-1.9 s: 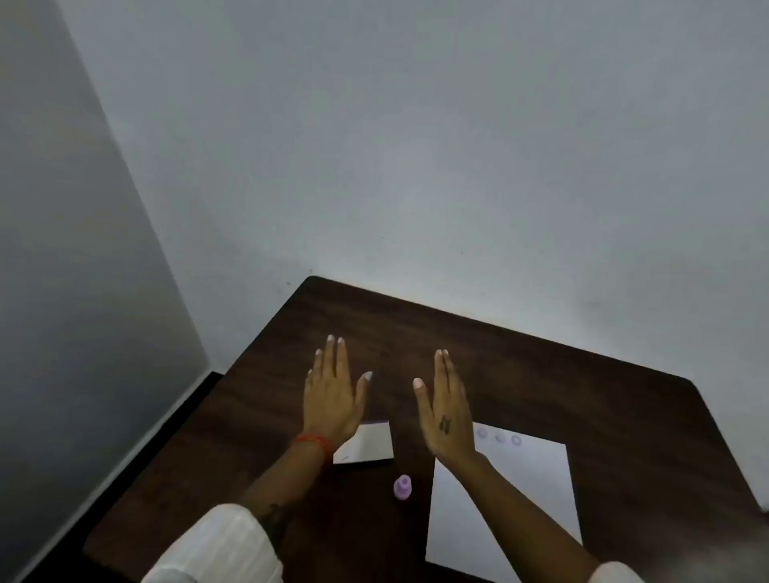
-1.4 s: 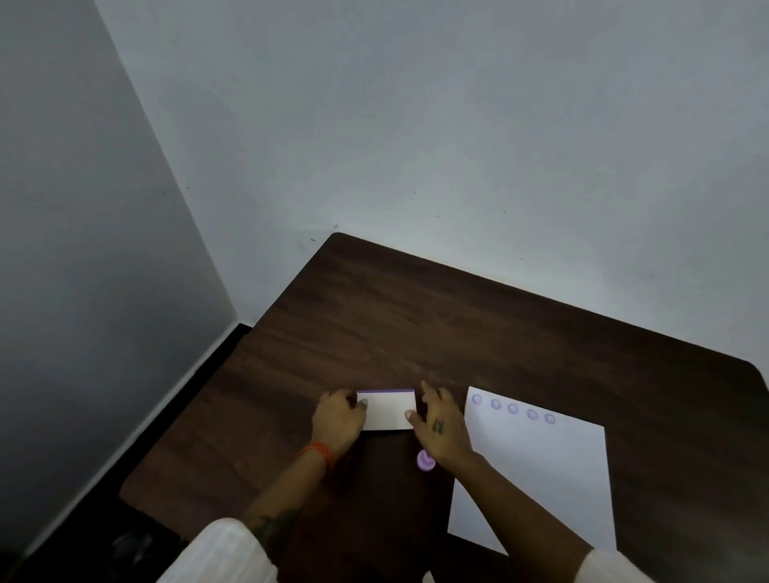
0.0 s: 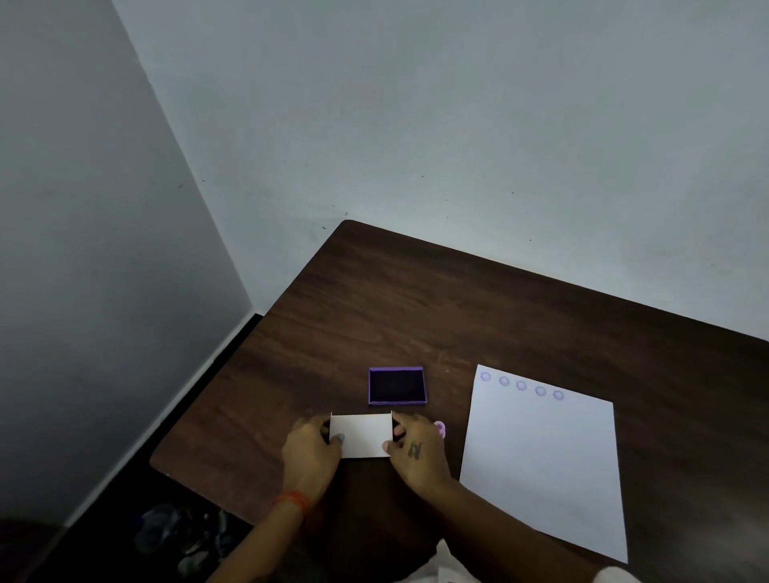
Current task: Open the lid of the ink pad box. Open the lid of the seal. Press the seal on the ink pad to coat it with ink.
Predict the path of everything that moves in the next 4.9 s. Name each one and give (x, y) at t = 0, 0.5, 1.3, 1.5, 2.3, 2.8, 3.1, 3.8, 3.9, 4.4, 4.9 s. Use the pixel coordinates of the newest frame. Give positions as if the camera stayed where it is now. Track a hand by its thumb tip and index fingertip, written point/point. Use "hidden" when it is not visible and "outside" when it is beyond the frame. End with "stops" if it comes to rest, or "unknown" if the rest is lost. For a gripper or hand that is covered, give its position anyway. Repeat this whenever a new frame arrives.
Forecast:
small purple seal stamp: (440, 428) (442, 423) (446, 414) (449, 409) (453, 410) (470, 397) (472, 394) (403, 379) (391, 377) (382, 388) (385, 380)
round purple seal cap: (440, 434) (438, 429) (436, 420) (438, 415) (442, 412) (440, 435) (438, 440) stops
left hand: (340, 431)/(332, 412) (408, 420)/(399, 376) (445, 418)/(445, 407) (447, 416)/(443, 406) (452, 419)/(446, 408) (444, 439)/(445, 421) (444, 445)/(440, 424) (384, 400)/(368, 352) stops
right hand: (385, 439)/(392, 414) (417, 406)/(425, 378) (440, 413)/(440, 410) (445, 405)/(446, 403) (452, 404)/(447, 404) (475, 409)/(464, 400) (477, 407)/(465, 392) (399, 378)/(400, 372) (395, 370)/(392, 372) (386, 384)/(381, 373) (389, 372)/(390, 382)

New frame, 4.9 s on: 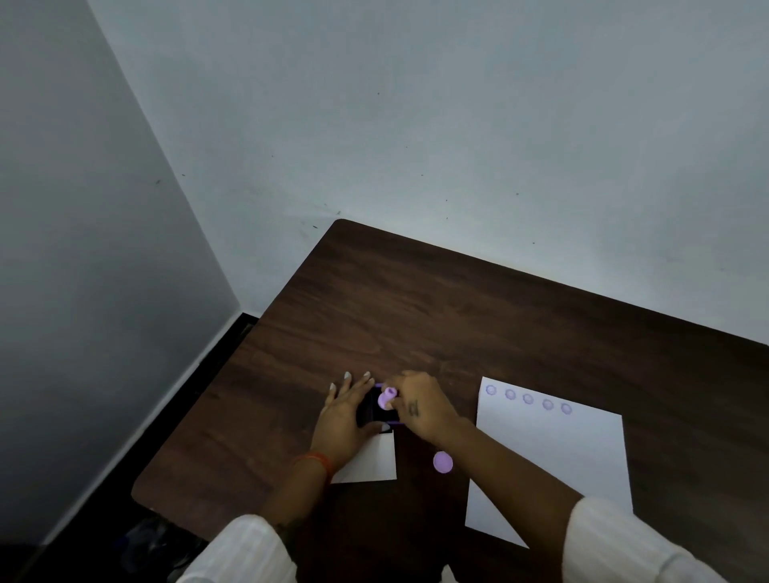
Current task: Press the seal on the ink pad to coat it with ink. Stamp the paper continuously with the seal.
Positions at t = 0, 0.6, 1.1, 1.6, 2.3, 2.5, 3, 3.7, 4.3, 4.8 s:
small purple seal stamp: (387, 398) (387, 395) (389, 404) (399, 396) (405, 401) (418, 399) (418, 403) (412, 391) (456, 379) (597, 427)
left hand: (387, 417)/(371, 370) (386, 416)/(371, 370) (387, 417)/(370, 370) (388, 418)/(371, 370) (387, 416)/(371, 369) (387, 416)/(371, 369) (387, 417)/(371, 369) (387, 416)/(371, 370) (387, 416)/(371, 366) (442, 408)/(429, 364)
right hand: (392, 389)/(392, 398) (394, 401)/(386, 381) (394, 403)/(386, 389) (407, 394)/(406, 406) (414, 400)/(409, 399) (416, 393)/(417, 396) (417, 398)/(413, 395) (418, 399)/(413, 380) (455, 386)/(449, 373) (600, 437)/(584, 420)

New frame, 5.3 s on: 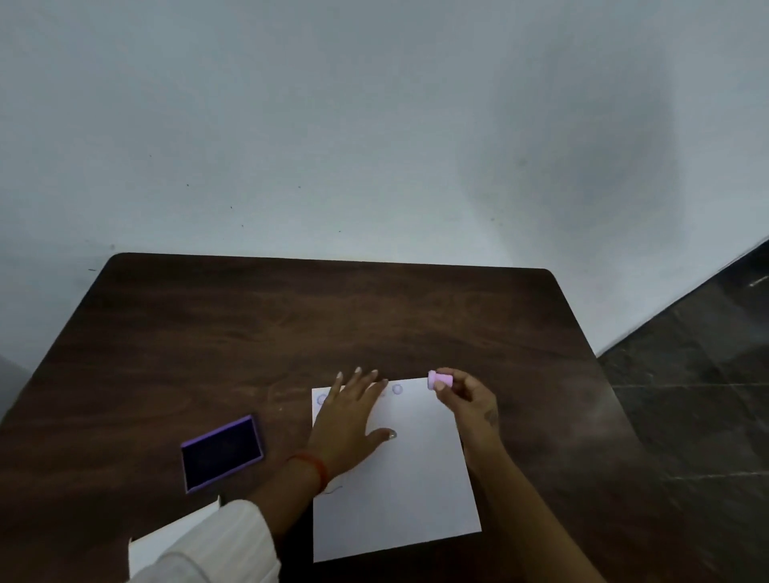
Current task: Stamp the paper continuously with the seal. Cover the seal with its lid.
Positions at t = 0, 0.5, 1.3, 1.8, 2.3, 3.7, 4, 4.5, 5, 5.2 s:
small purple seal stamp: (440, 380) (417, 386) (412, 389) (412, 391) (412, 390) (388, 483) (359, 476) (313, 475) stops
round purple seal cap: hidden hidden hidden hidden hidden (281, 504) (292, 498) (293, 486) stops
left hand: (397, 422)/(386, 373) (395, 425)/(384, 373) (396, 426)/(385, 374) (397, 425)/(384, 374) (397, 427)/(385, 374) (288, 513)/(283, 486) (301, 499)/(297, 478) (302, 494)/(300, 464) (300, 487)/(298, 466) (300, 487)/(298, 467)
right hand: (431, 378)/(436, 377) (411, 389)/(413, 380) (410, 397)/(407, 377) (412, 394)/(405, 377) (415, 393)/(407, 377) (388, 492)/(373, 489) (354, 481)/(350, 471) (293, 479)/(299, 466) stops

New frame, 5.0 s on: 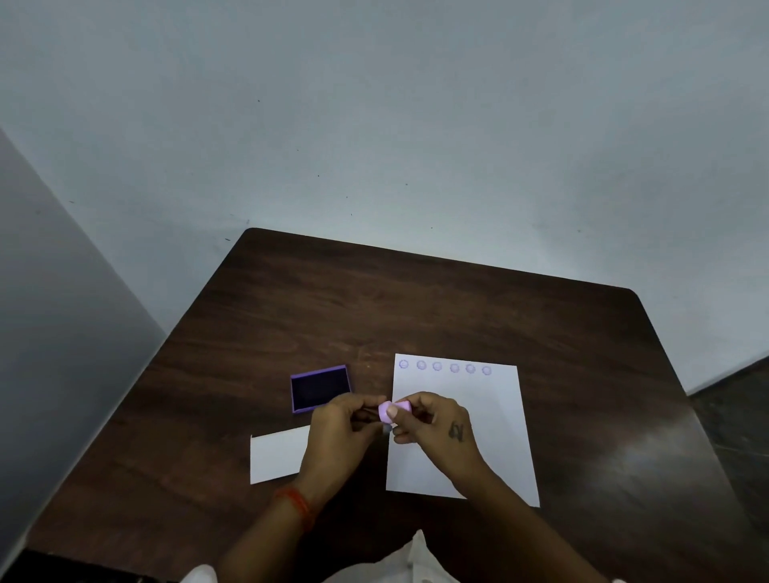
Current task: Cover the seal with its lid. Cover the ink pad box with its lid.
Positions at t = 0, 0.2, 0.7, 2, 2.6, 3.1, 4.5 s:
white rectangular ink pad lid: (284, 453) (284, 453) (284, 453) (284, 453) (288, 451) (308, 398) (321, 389)
small purple seal stamp: (398, 410) (399, 412) (392, 415) hidden (357, 415) stops
round purple seal cap: (383, 412) (385, 414) (379, 419) hidden (358, 422) stops
left hand: (392, 414)/(391, 397) (392, 415)/(391, 399) (386, 418)/(388, 405) (299, 432)/(289, 399) (278, 446)/(249, 431) (293, 392)/(269, 376) (301, 389)/(287, 379)
right hand: (388, 402)/(395, 404) (388, 404)/(394, 401) (382, 405)/(389, 406) (321, 420)/(329, 392) (302, 447)/(310, 422) (325, 397)/(332, 377) (339, 385)/(346, 376)

